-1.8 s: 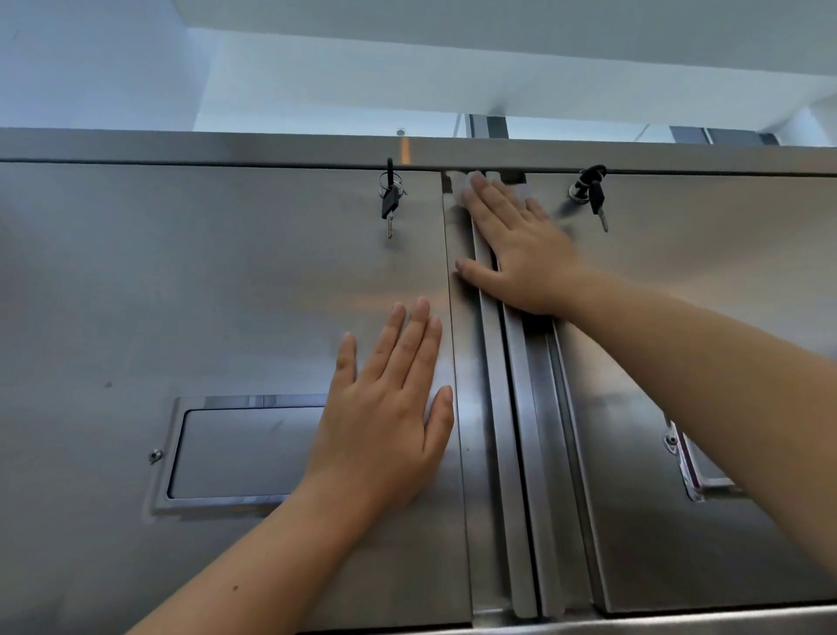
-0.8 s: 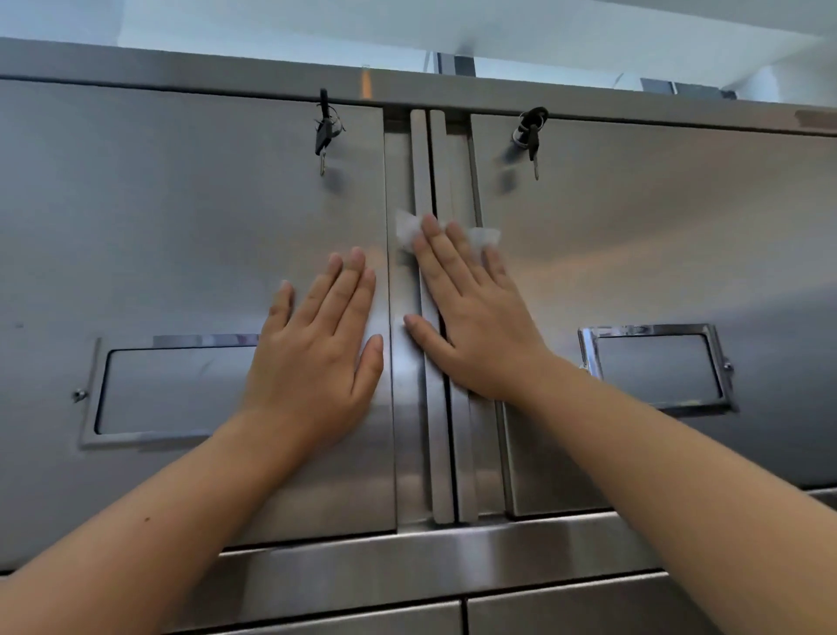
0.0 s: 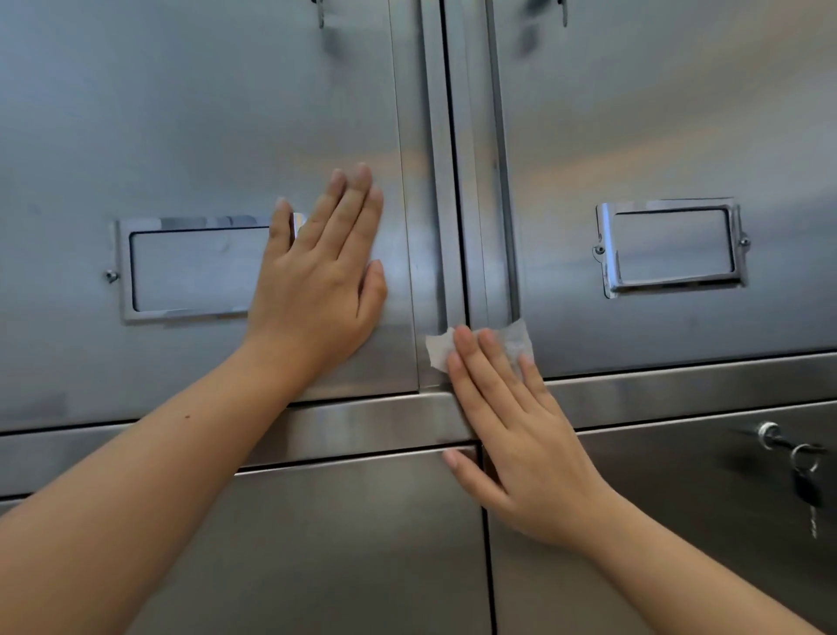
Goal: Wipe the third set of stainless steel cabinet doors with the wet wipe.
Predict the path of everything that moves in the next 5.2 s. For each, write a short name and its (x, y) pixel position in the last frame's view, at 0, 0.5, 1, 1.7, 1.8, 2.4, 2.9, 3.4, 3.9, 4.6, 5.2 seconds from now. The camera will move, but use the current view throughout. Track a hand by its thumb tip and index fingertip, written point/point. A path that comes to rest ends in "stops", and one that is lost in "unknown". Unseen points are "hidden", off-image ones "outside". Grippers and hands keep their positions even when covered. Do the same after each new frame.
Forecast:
white wet wipe: (479, 346) (474, 348) (470, 345) (431, 366) (429, 365) (434, 318) (434, 338) (426, 265) (421, 186) (411, 63) outside
left hand: (373, 253)/(367, 184) (372, 253)/(369, 181) (369, 252)/(369, 180) (370, 254)/(369, 181) (369, 254)/(368, 181) (369, 250)/(369, 181) (359, 247)/(366, 180) (347, 235)/(352, 173) (351, 236)/(352, 178) (355, 250)/(350, 181) (357, 254)/(351, 184)
right hand: (445, 436)/(454, 346) (425, 432)/(433, 350) (422, 418)/(442, 338) (380, 452)/(395, 371) (371, 455)/(394, 369) (374, 400)/(406, 317) (372, 423)/(409, 338) (368, 358)/(401, 261) (365, 282)/(394, 186) (362, 152)/(382, 45) (345, 77)/outside

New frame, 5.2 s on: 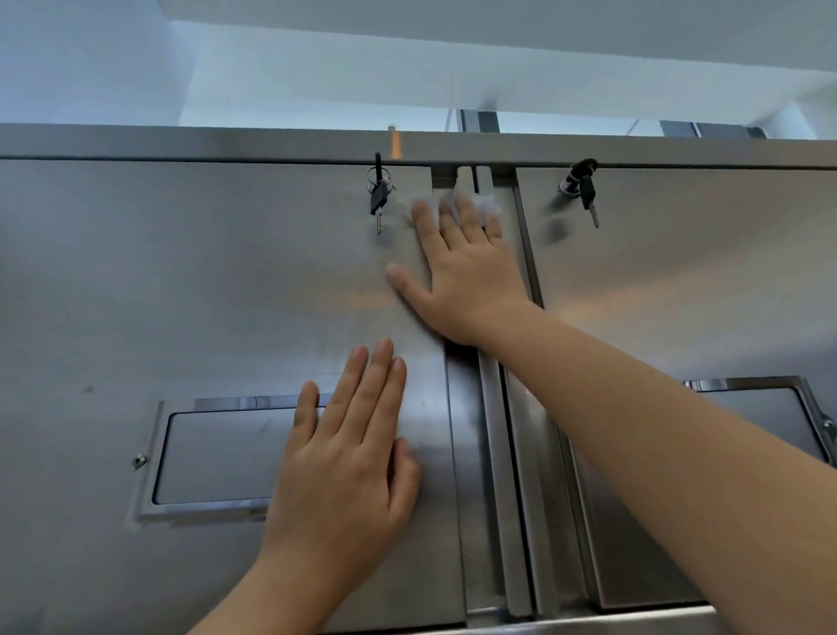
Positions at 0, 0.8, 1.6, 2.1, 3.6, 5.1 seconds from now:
white wet wipe: (454, 207) (455, 191) (465, 318) (466, 331) (481, 504) (461, 512)
left hand: (399, 438)/(394, 361) (398, 437)/(394, 359) (398, 432)/(389, 358) (395, 432)/(389, 357) (379, 474)/(382, 391) (377, 479)/(383, 395)
right hand: (394, 264)/(421, 193) (395, 237)/(424, 177) (416, 388)/(431, 310) (419, 403)/(434, 325) (438, 614)/(456, 502) outside/(413, 550)

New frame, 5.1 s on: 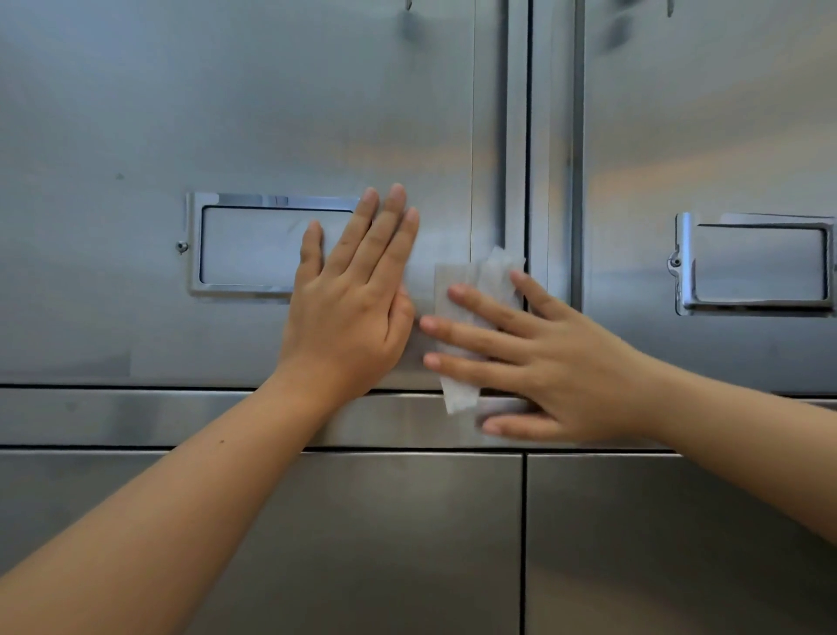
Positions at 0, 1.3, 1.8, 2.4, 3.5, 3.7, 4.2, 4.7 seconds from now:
white wet wipe: (471, 314) (471, 185) (468, 111) (467, 4) outside outside outside outside
left hand: (398, 278)/(405, 206) (413, 284)/(394, 207) (414, 284)/(394, 206) (414, 284)/(397, 207) (411, 285)/(400, 207) stops
right hand: (472, 406)/(426, 341) (458, 281)/(421, 212) (447, 208)/(421, 127) (426, 77)/outside (446, 72)/outside (454, 80)/outside (464, 54)/outside (458, 17)/outside

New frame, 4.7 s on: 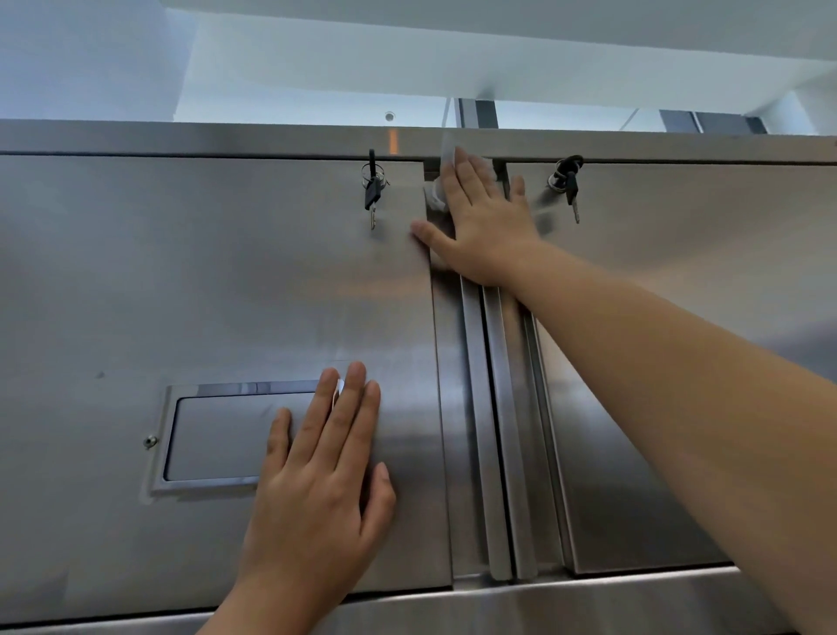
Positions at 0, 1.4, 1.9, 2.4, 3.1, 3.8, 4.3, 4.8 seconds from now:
white wet wipe: (455, 173) (477, 420) (486, 498) (484, 499) (499, 561) (605, 553) outside outside
left hand: (380, 460)/(370, 379) (389, 479)/(369, 399) (415, 518)/(399, 429) (415, 516)/(398, 431) (414, 518)/(400, 429) (411, 517)/(399, 429) outside/(452, 564) outside
right hand: (415, 221)/(448, 156) (445, 497)/(474, 407) (465, 585)/(480, 483) (458, 572)/(467, 475) outside/(500, 563) outside/(627, 562) outside outside

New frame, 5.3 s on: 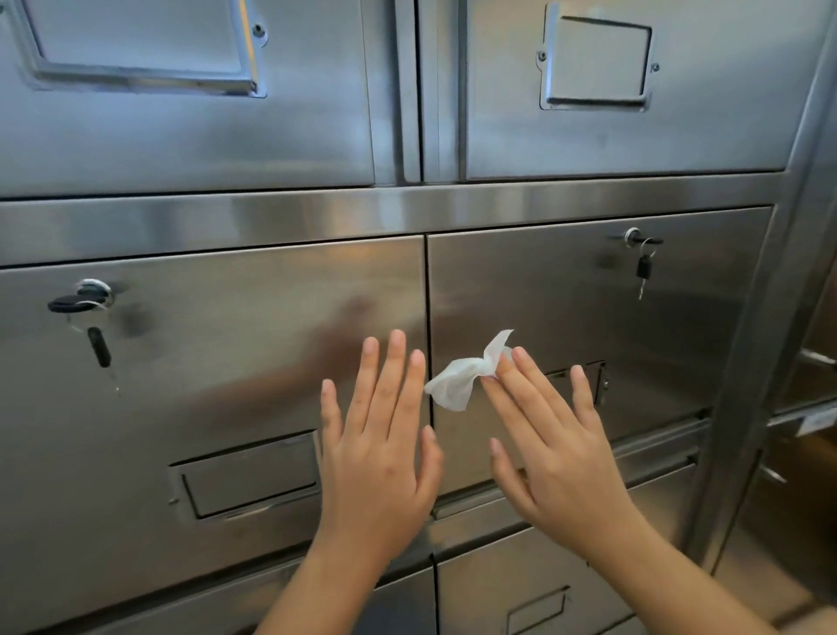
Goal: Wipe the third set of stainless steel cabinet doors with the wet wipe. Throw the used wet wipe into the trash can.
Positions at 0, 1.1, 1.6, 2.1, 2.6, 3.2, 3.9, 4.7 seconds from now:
white wet wipe: (469, 372) (619, 381) (462, 494) outside outside outside outside outside
left hand: (423, 420)/(411, 344) (609, 424)/(572, 378) (467, 585)/(406, 532) outside unknown
right hand: (494, 427)/(492, 365) (657, 419)/(631, 376) (512, 533)/(473, 481) outside outside outside outside outside

